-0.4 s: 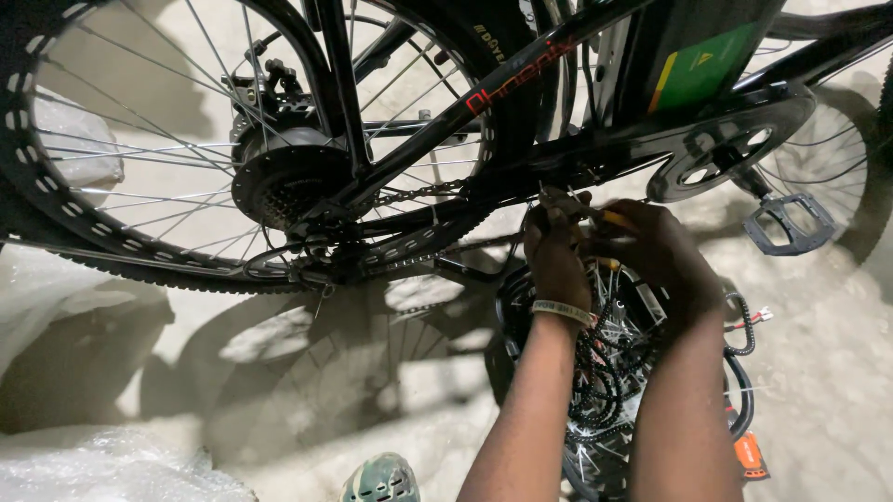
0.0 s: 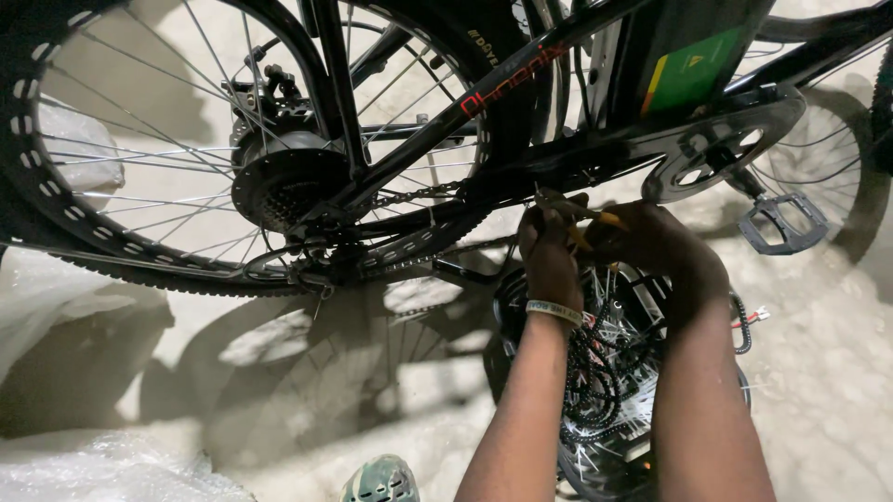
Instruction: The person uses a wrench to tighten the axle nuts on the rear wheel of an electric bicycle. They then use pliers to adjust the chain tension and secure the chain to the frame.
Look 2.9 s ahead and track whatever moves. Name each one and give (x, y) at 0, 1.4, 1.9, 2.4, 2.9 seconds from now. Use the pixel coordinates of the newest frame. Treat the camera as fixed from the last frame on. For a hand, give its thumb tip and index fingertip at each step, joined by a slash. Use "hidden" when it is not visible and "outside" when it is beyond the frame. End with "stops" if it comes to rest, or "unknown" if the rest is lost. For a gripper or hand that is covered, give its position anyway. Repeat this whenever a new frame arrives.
yellow-handled pliers: (583, 216) (765, 325) (743, 396) (780, 423) (780, 423)
left hand: (563, 207)/(553, 199) (546, 209)/(529, 219) (553, 215)/(546, 225) (555, 215)/(556, 228) (567, 208)/(524, 224)
right hand: (605, 237)/(606, 212) (633, 315)/(653, 305) (614, 339)/(622, 347) (646, 269)/(655, 268) (603, 207)/(603, 193)

